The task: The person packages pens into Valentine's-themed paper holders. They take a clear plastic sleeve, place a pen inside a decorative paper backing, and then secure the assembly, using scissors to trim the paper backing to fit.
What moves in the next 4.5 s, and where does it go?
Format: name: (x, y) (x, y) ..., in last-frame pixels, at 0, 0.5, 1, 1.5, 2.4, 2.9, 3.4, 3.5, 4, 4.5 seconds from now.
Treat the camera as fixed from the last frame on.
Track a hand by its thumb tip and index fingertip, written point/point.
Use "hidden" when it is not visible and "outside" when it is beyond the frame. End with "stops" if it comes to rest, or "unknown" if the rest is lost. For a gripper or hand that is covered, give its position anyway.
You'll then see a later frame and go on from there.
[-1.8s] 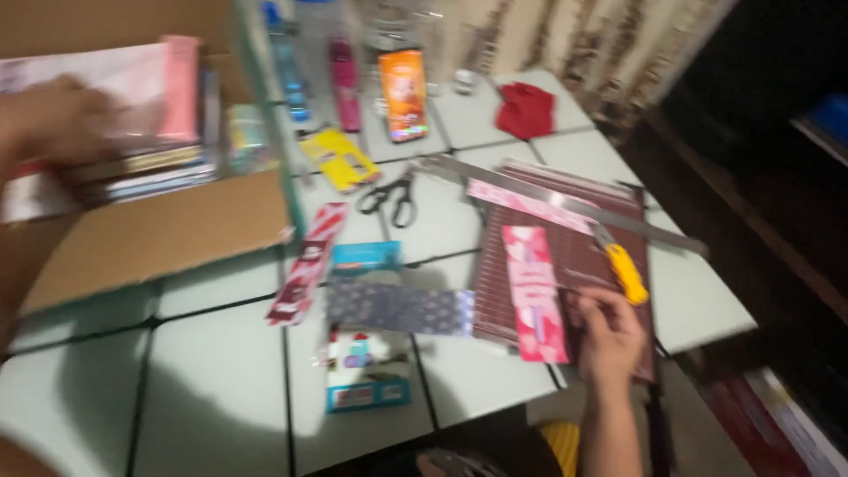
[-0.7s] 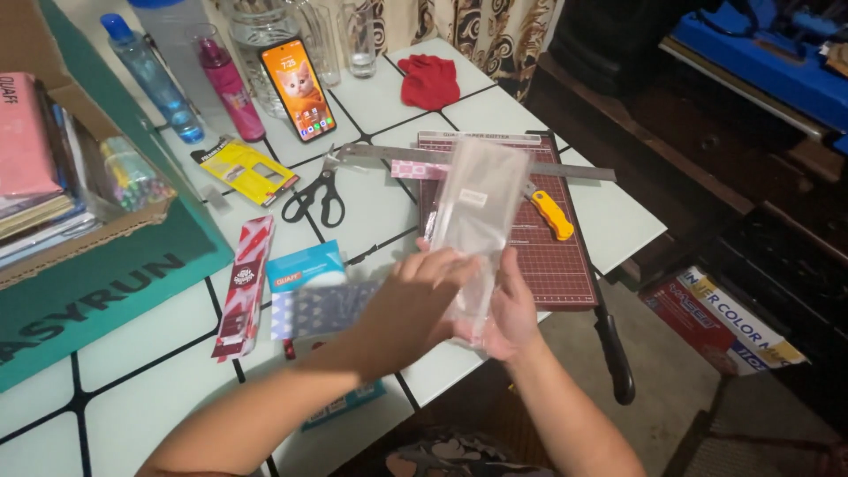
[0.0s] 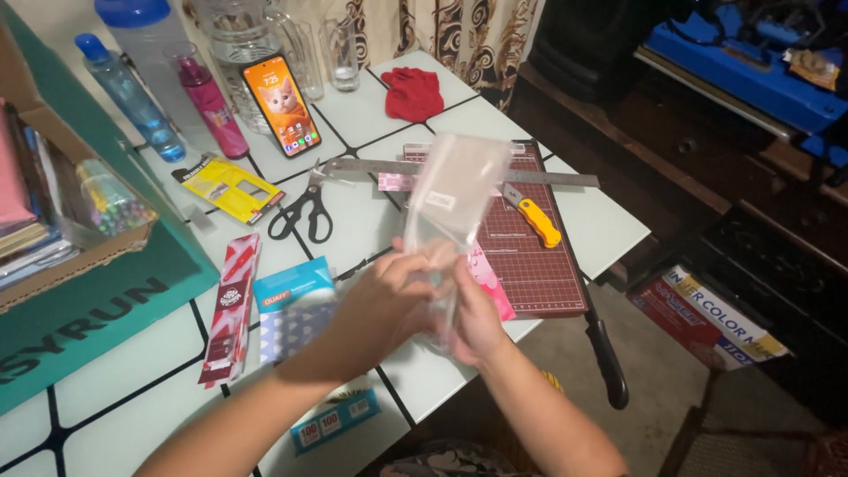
pack of clear plastic sleeves: (450, 225) (445, 220) (456, 219) (468, 211) (495, 203) (495, 208) (497, 211) (492, 207) (482, 216) (338, 273)
left hand: (443, 326)/(435, 292) (451, 346)/(458, 285) (443, 304)/(439, 246) (446, 297)/(430, 257) (449, 313)/(441, 313) (450, 319)/(454, 318) (454, 302)/(464, 270) (456, 304)/(466, 267) (448, 299)/(442, 300) (111, 303)/(95, 313)
right hand: (462, 244)/(401, 260) (499, 237)/(409, 235) (500, 232)/(427, 221) (517, 210)/(441, 195) (523, 193)/(470, 186) (541, 188)/(472, 175) (532, 194)/(458, 188) (529, 199)/(454, 190) (526, 185)/(454, 183) (342, 231)/(336, 231)

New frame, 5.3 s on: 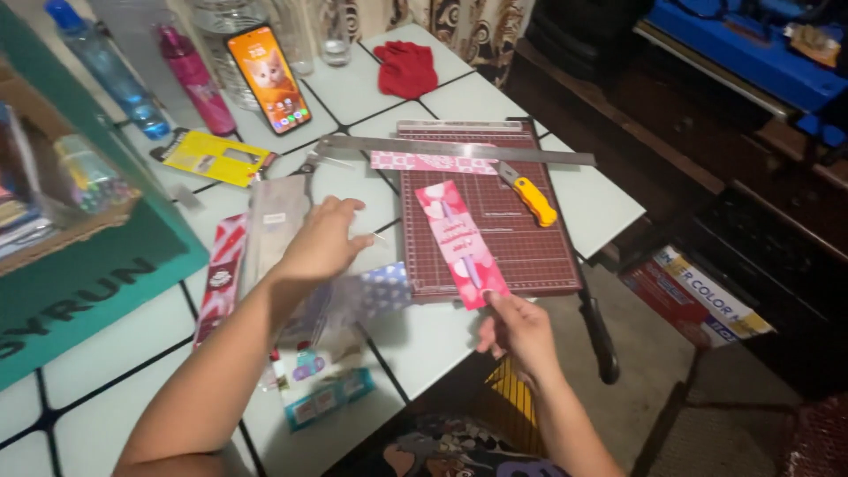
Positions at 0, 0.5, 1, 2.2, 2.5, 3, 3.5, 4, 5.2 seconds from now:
single clear plastic sleeve: (338, 302) hidden hidden hidden hidden hidden hidden hidden (402, 170)
pink Valentine's card with purple pen: (461, 245) (455, 262) (453, 256) (457, 257) (461, 256) (461, 250) (466, 253) (501, 242) (507, 194)
left hand: (366, 237)/(361, 207) (438, 254)/(416, 224) (450, 204)/(434, 197) (471, 208)/(471, 210) (470, 207)/(466, 214) (451, 191)/(444, 220) (460, 194)/(450, 227) (486, 285)/(497, 232) (350, 193)/(348, 146)
right hand: (494, 297)/(484, 303) (483, 310)/(475, 314) (480, 315)/(471, 303) (473, 300)/(455, 301) (476, 301)/(459, 301) (452, 317)/(460, 304) (455, 313)/(466, 304) (484, 301)/(494, 297) (490, 246)/(509, 224)

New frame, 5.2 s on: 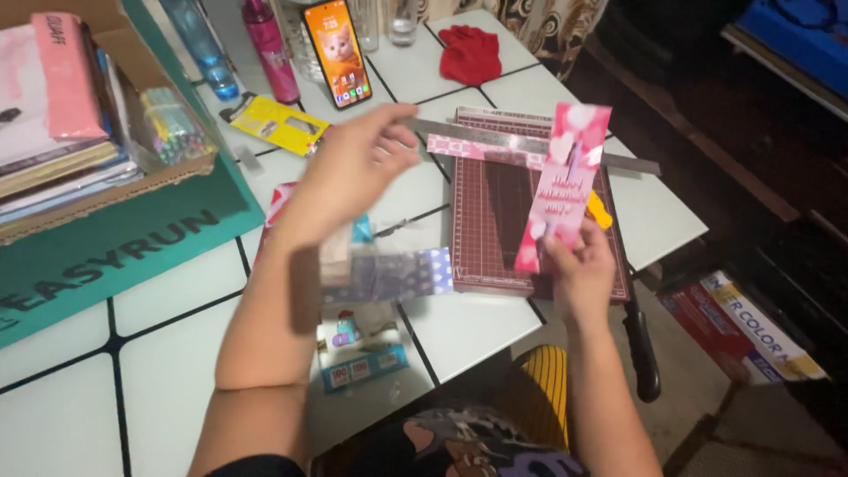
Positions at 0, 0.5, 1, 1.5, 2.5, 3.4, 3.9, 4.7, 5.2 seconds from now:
single clear plastic sleeve: (470, 146) (498, 155) hidden hidden (498, 140) hidden hidden (569, 258) (566, 269)
pink Valentine's card with purple pen: (564, 188) (586, 174) (568, 175) (582, 168) (561, 191) (517, 222) (534, 222) (580, 228) (580, 228)
left hand: (415, 163)/(419, 116) (437, 179)/(443, 141) (570, 141)/(569, 141) (572, 154)/(580, 133) (471, 142)/(470, 100) (405, 232)/(413, 210) (505, 163)/(526, 165) (589, 226)/(613, 207) (584, 226)/(610, 217)
right hand: (543, 238)/(566, 218) (553, 218)/(574, 203) (540, 218)/(554, 200) (555, 200)/(553, 205) (553, 232)/(572, 199) (540, 250)/(546, 207) (554, 254)/(559, 220) (627, 220)/(615, 220) (620, 220)/(614, 218)

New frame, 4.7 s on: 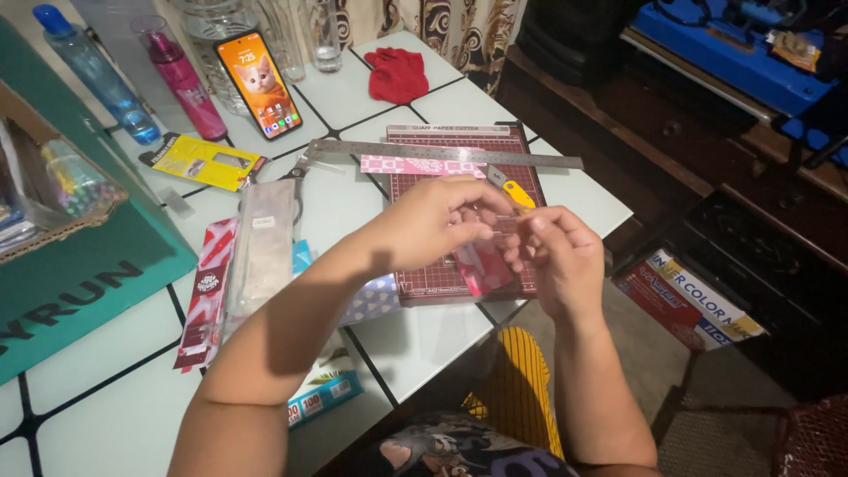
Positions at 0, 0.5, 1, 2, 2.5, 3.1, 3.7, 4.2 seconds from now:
single clear plastic sleeve: (484, 262) (482, 274) (471, 260) (486, 252) (582, 198) (488, 218) (467, 268) (458, 282)
left hand: (492, 231)/(511, 210) (486, 232)/(510, 220) (470, 260)/(487, 238) (477, 237)/(486, 216) (459, 258)/(469, 191) (397, 216)/(401, 174) (492, 261)/(497, 228) (494, 269)/(503, 259)
right hand: (532, 219)/(524, 220) (525, 220)/(521, 219) (507, 230)/(506, 224) (518, 229)/(530, 206) (645, 189)/(673, 180) (594, 248)/(592, 237) (504, 269)/(498, 270) (501, 269)/(497, 269)

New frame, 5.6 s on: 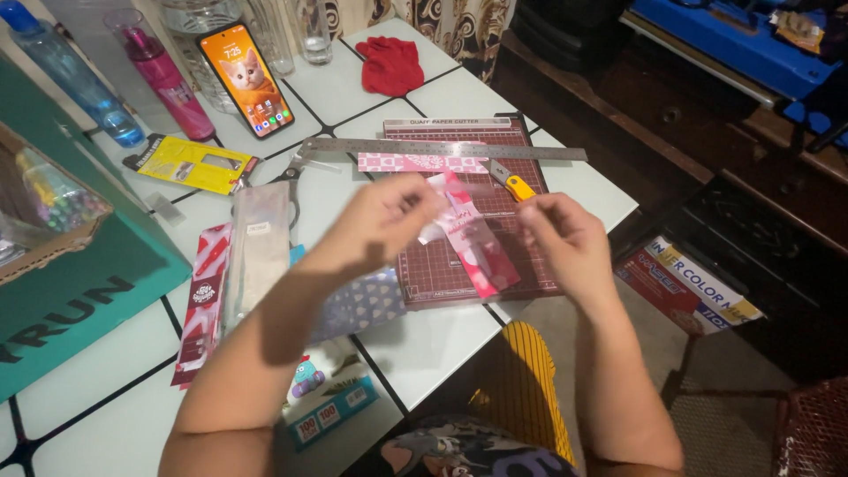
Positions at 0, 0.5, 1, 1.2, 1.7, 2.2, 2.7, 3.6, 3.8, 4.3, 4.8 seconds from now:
single clear plastic sleeve: (453, 252) (420, 242) (430, 266) (438, 271) (427, 277) (429, 282) (432, 289) (441, 286) (442, 286) (442, 289) (433, 284)
pink Valentine's card with purple pen: (472, 236) (459, 236) (515, 139) (534, 123) (523, 144) (522, 143) (506, 140) (494, 135) (497, 133) (502, 135) (511, 140)
left hand: (439, 204)/(443, 216) (409, 170)/(411, 188) (429, 184)/(436, 206) (440, 190)/(446, 210) (455, 200)/(448, 209) (446, 194)/(436, 192) (450, 205)/(440, 200) (450, 196)/(455, 193) (456, 203)/(466, 203) stops
right hand: (523, 214)/(516, 216) (453, 244)/(476, 196) (513, 153)/(518, 141) (534, 132)/(542, 118) (524, 154)/(532, 131) (518, 155)/(522, 129) (508, 150)/(507, 123) (507, 133)/(506, 122) (515, 132)/(514, 121) (519, 136)/(517, 124) (526, 138)/(530, 125)

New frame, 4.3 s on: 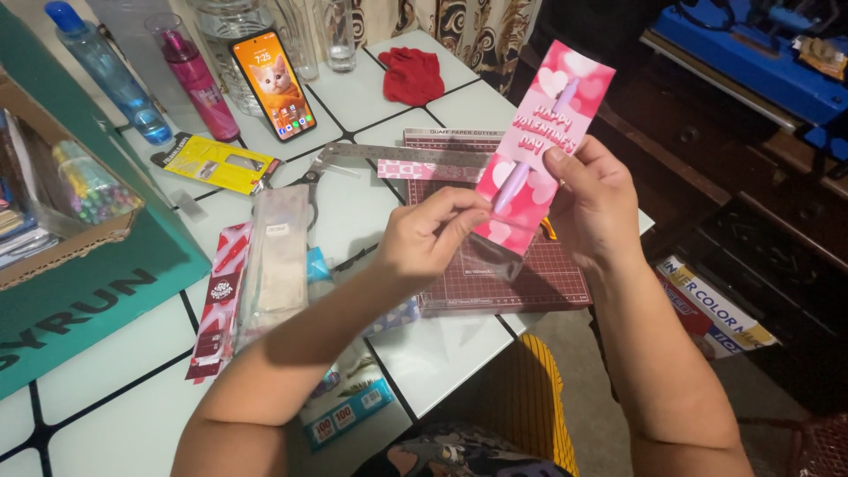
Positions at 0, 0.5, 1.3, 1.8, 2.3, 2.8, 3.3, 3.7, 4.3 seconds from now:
single clear plastic sleeve: (466, 294) (457, 289) (458, 294) (454, 293) (460, 300) (441, 295) (436, 295) (433, 293) (447, 296)
pink Valentine's card with purple pen: (543, 146) (552, 151) (532, 161) (524, 162) (527, 166) (532, 156) (537, 149) (532, 141) (485, 117)
left hand: (484, 213)/(493, 211) (483, 212)/(489, 207) (481, 213)/(472, 210) (483, 206)/(478, 199) (483, 214)/(488, 216) (478, 203)/(479, 201) (481, 201)/(478, 202) (496, 213)/(476, 174) (476, 203)/(432, 129)
right hand: (548, 147)/(545, 135) (555, 149)/(559, 137) (539, 155)/(538, 143) (535, 157)/(529, 143) (540, 158)/(532, 146) (525, 165)/(530, 147) (526, 158)/(540, 147) (513, 179)/(528, 162) (485, 224)/(488, 222)

